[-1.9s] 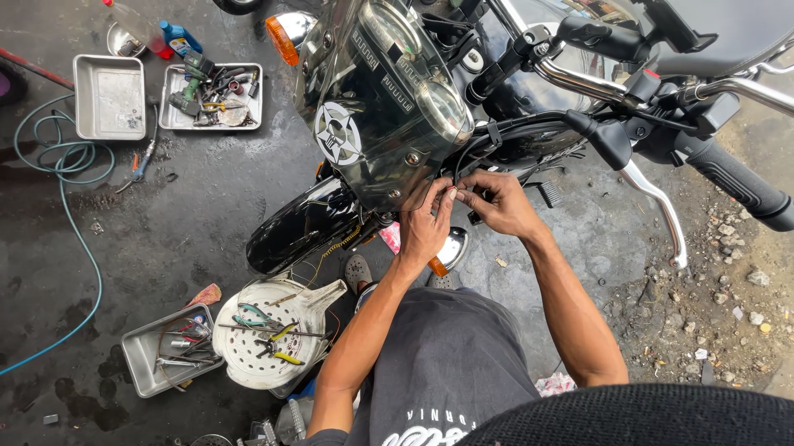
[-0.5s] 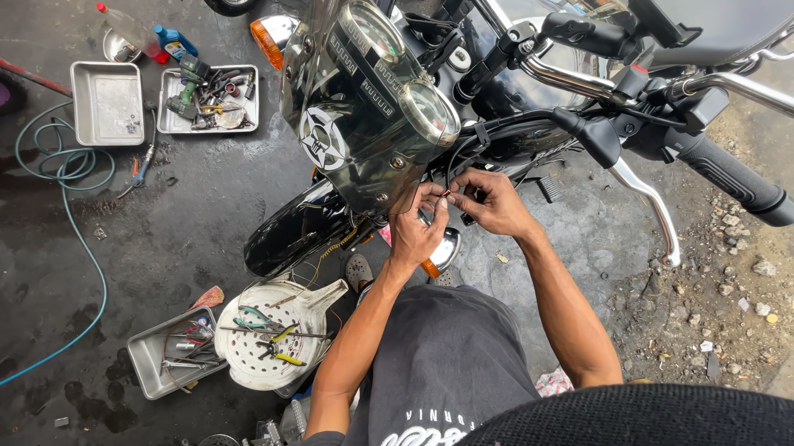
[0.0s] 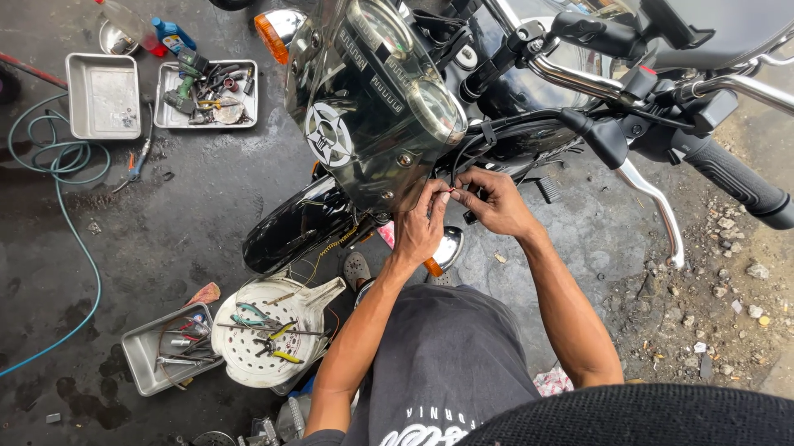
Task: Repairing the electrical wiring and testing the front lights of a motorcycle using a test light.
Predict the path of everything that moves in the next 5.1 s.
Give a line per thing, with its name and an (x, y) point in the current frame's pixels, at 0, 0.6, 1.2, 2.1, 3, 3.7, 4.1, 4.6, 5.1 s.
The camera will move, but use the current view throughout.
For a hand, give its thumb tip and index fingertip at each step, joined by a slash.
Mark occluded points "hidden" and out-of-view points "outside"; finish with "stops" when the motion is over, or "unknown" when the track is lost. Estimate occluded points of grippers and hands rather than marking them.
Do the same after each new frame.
roll of black electrical tape: (470, 217) (466, 217) (458, 226) (369, 289) (369, 283) (405, 296) (370, 281) (327, 283) (318, 273)
thin black wire with red tip: (452, 181) (452, 179) (437, 187) (446, 179) stops
left hand: (446, 190)/(450, 189) (442, 194)/(445, 188) (408, 235)/(410, 202) (363, 316)/(382, 257) (361, 272)/(361, 269) (403, 284)/(402, 285) (358, 267)/(363, 265) (322, 241)/(325, 244) (303, 247)/(308, 250)
right hand: (453, 193)/(454, 192) (452, 193)/(453, 192) (452, 202)/(457, 195) (389, 298)/(394, 276) (360, 291)/(366, 270) (384, 305)/(412, 275) (359, 291)/(377, 257) (326, 289)/(344, 265) (326, 287)/(336, 264)

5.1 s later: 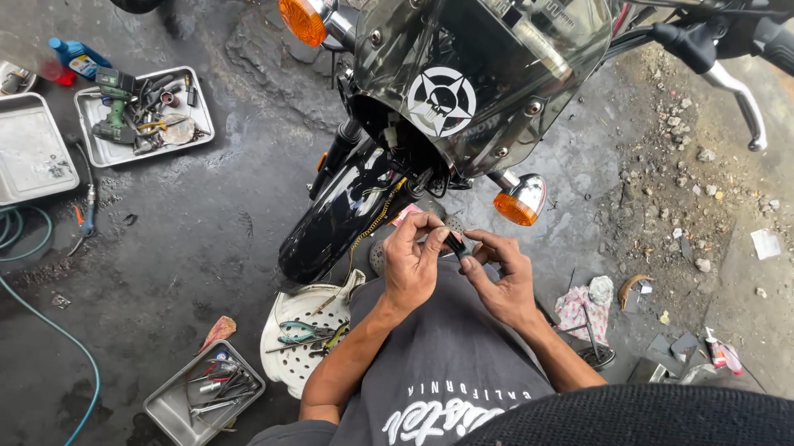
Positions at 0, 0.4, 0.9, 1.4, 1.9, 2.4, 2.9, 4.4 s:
roll of black electrical tape: (459, 247) (467, 252) (506, 252) (544, 201) (591, 139) (650, 60) (562, 7) hidden
short strip of black tape: hidden hidden (464, 242) (474, 254) (512, 251) (522, 266) (524, 245) (562, 182)
left hand: (442, 225)/(443, 227) (426, 227)/(429, 229) (447, 243)/(433, 203) (485, 263)/(485, 251) (516, 259)/(504, 265) (528, 269)/(526, 268) (531, 246)/(526, 245) (580, 237)/(580, 188)
right hand: (466, 259)/(469, 234) (460, 251)/(464, 247) (492, 245)/(493, 242) (489, 261)/(497, 259) (517, 254)/(519, 254) (634, 92)/(659, 46) (551, 27)/outside (564, 218)/(556, 188)

